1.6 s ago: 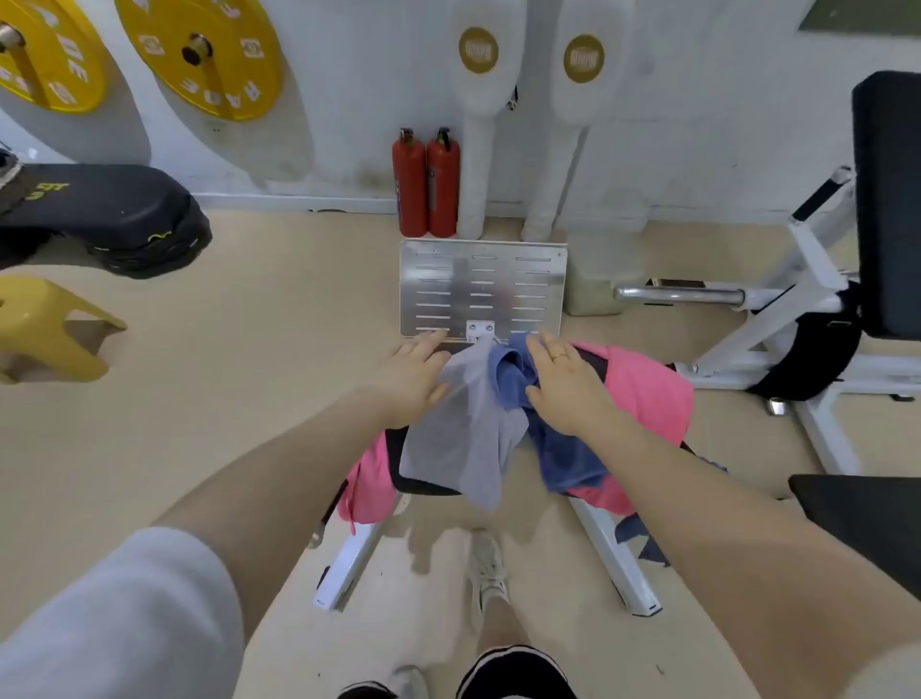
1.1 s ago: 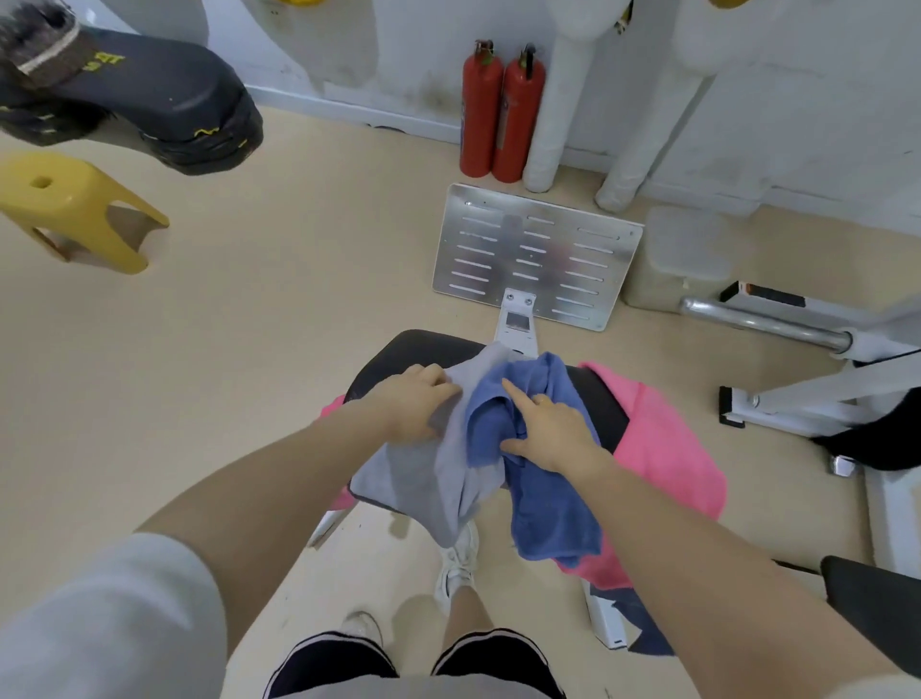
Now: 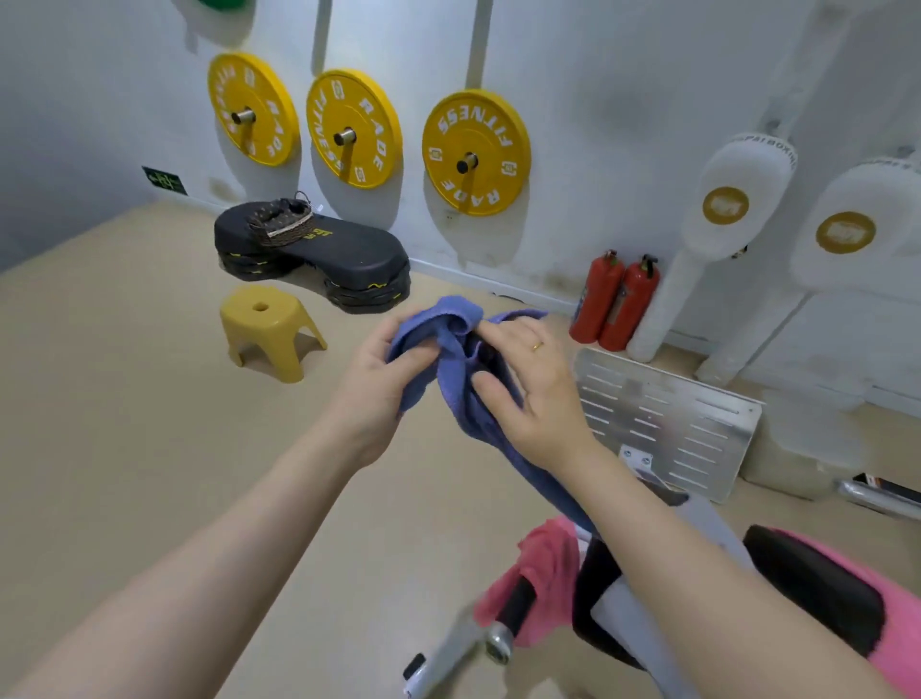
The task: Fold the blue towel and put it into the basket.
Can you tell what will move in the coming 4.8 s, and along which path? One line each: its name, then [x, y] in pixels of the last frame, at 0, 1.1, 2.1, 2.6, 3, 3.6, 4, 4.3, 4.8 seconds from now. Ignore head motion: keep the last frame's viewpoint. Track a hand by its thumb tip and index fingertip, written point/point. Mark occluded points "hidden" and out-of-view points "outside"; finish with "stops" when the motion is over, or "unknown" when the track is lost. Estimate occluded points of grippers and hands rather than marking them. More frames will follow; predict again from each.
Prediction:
blue towel: [463, 372] [275, 240] [297, 136] [344, 110] [354, 121] [356, 172] [352, 233] [343, 244] [347, 252]
left hand: [445, 346]/[450, 317] [281, 214]/[280, 178] [295, 111]/[299, 102] [346, 92]/[349, 87] [346, 88]/[347, 91] [331, 165]/[332, 163] [318, 227]/[325, 230] [306, 242]/[313, 246] [318, 237]/[324, 238]
right hand: [480, 365]/[471, 333] [280, 205]/[270, 192] [315, 126]/[318, 133] [343, 93]/[344, 96] [373, 134]/[376, 131] [381, 178]/[382, 180] [361, 246]/[363, 249] [348, 257]/[348, 261] [338, 232]/[339, 234]

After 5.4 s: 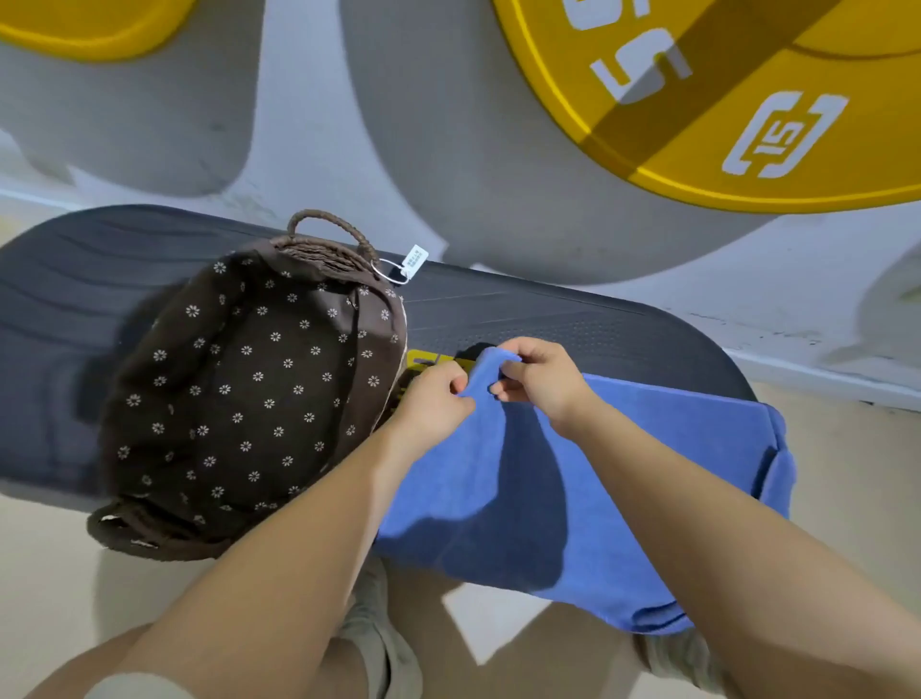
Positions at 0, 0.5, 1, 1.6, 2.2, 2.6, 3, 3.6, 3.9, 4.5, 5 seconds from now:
blue towel: [576, 490] [544, 473] [559, 467] [538, 461] [552, 459] [546, 453] [578, 469] [563, 461] stops
left hand: [461, 401]/[456, 395] [404, 353]/[422, 329] [464, 375]/[451, 321] [548, 389]/[552, 337] [656, 557]/[665, 446] [660, 570]/[667, 448] [629, 390]/[635, 357] [569, 343]/[564, 326] [478, 407]/[460, 351] [365, 522]/[321, 486] [403, 515]/[390, 520]
right hand: [507, 369]/[491, 366] [472, 333]/[447, 317] [514, 351]/[512, 335] [605, 424]/[589, 410] [779, 538]/[764, 525] [813, 624]/[787, 611] [761, 431]/[740, 392] [711, 399]/[725, 364] [571, 442]/[576, 390] [538, 523]/[553, 468] [564, 504]/[559, 497]

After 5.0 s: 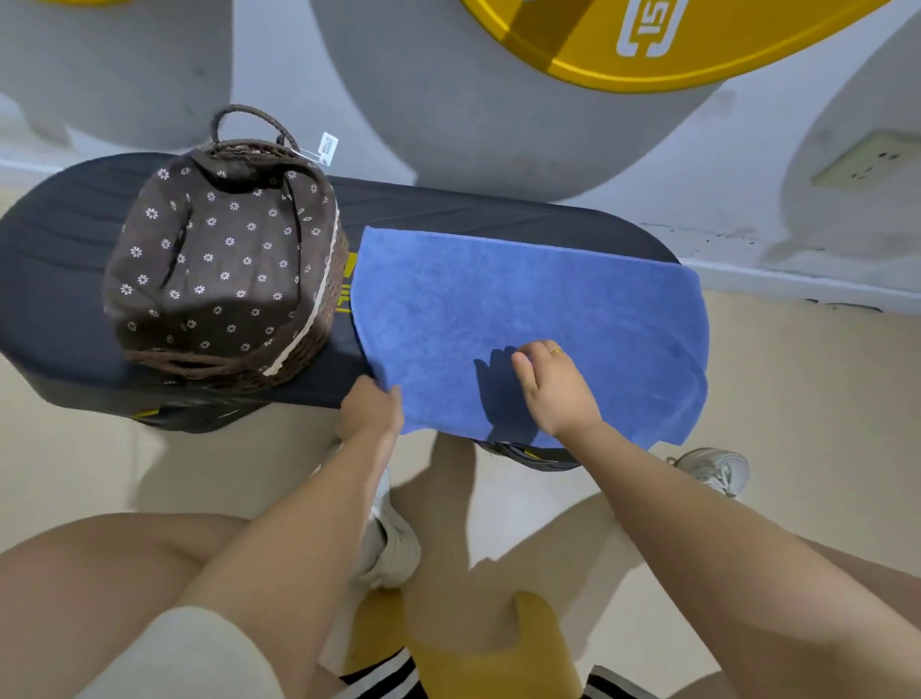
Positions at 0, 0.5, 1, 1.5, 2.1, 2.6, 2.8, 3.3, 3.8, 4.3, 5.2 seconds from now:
blue towel: [525, 334] [582, 338] [590, 341] [607, 347] [636, 351] [620, 351] [623, 350] [615, 384] [608, 403] [642, 356] [650, 314]
left hand: [391, 385]/[382, 393] [629, 377]/[623, 367] [682, 403]/[686, 400] [692, 398]/[684, 400] [690, 387]/[690, 388] [655, 375]/[668, 379] [655, 376]/[664, 375] [654, 353]/[668, 370] [647, 343]/[673, 345] [607, 201]/[617, 177] [440, 181]/[471, 184]
right hand: [518, 354]/[518, 358] [706, 393]/[691, 384] [679, 440]/[692, 427] [721, 418]/[708, 424] [697, 408]/[717, 397] [692, 377]/[673, 357] [674, 382]/[657, 358] [644, 380]/[676, 395] [667, 370]/[657, 322] [811, 446]/[772, 413] outside

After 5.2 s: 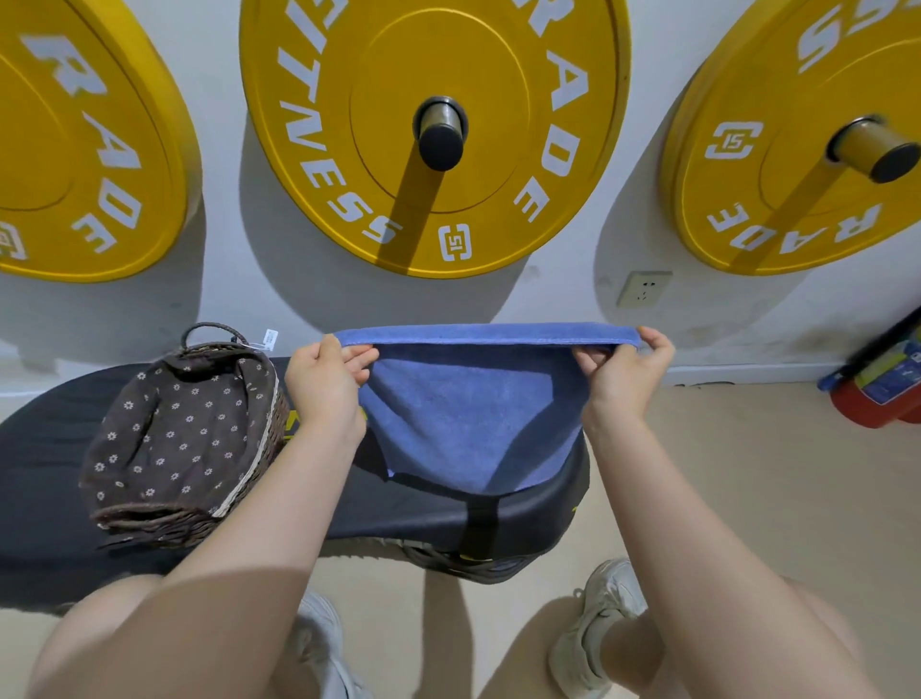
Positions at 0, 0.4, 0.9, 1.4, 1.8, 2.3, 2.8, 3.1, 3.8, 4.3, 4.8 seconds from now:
blue towel: [478, 401] [459, 301] [459, 428] [460, 440] [459, 434] [459, 427] [460, 426] [460, 426] [460, 426] [458, 423] [422, 416]
left hand: [326, 345]/[342, 343] [325, 258]/[340, 248] [356, 446]/[365, 448] [360, 488]/[372, 473] [370, 432]/[369, 441] [374, 383]/[376, 392] [408, 400]/[399, 376] [441, 440]/[424, 403] [471, 438]/[467, 404] [488, 441]/[476, 401] [397, 384]/[415, 385]
right hand: [619, 354]/[635, 330] [595, 281]/[591, 263] [582, 456]/[573, 442] [581, 482]/[564, 486] [544, 441]/[548, 444] [538, 388]/[535, 397] [506, 391]/[513, 376] [443, 423]/[457, 401] [532, 416]/[548, 403] [512, 410]/[510, 398] [392, 412]/[399, 398]

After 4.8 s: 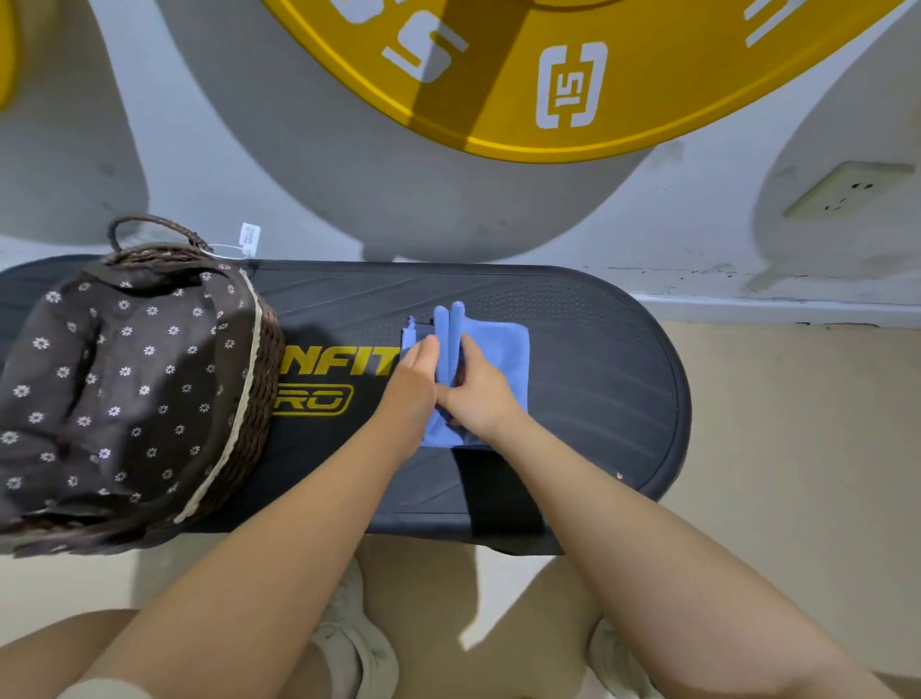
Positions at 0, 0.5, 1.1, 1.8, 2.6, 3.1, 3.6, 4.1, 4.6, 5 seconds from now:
blue towel: [468, 375] [464, 380] [464, 385] [468, 388] [447, 403] [358, 477] [101, 344] [189, 326] [21, 322] [21, 322]
brown wicker basket with floral lining: [137, 396] [137, 396] [137, 396] [137, 396] [137, 396] [137, 396] [137, 396] [137, 396] [151, 393] [85, 377]
left hand: [437, 338]/[464, 343] [436, 362]/[427, 331] [469, 419]/[471, 353] [448, 382]/[466, 363] [432, 371]/[438, 320] [328, 489]/[346, 398] [27, 330]/[49, 336] [156, 323]/[154, 338] [28, 404]/[21, 352] outside
right hand: [427, 382]/[438, 356] [488, 393]/[506, 346] [494, 396]/[513, 384] [462, 400]/[488, 357] [442, 431]/[468, 412] [412, 493]/[379, 460] [140, 337]/[171, 330] [221, 311]/[260, 322] [231, 384]/[279, 361] [168, 399]/[176, 387]

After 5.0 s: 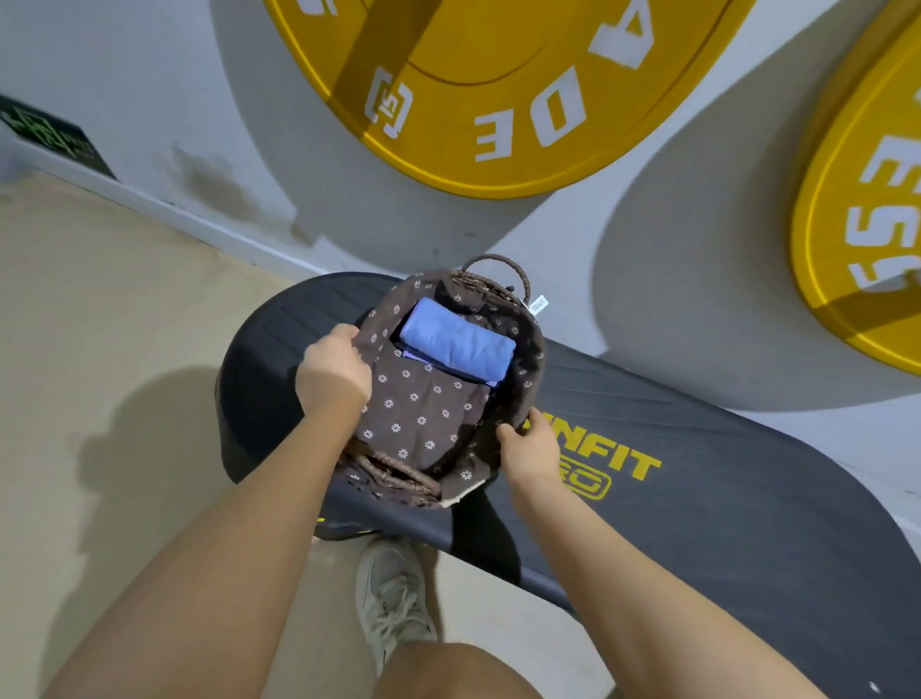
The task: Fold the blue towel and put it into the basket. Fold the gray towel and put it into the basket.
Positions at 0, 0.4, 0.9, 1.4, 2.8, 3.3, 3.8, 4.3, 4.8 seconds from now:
brown wicker basket with floral lining: [439, 386] [394, 369] [381, 363] stops
left hand: [345, 349]/[348, 326] [296, 341]/[304, 321] [489, 405]/[520, 401] outside unknown
right hand: [502, 431]/[502, 422] [449, 404]/[462, 392] [624, 457]/[598, 446] outside unknown

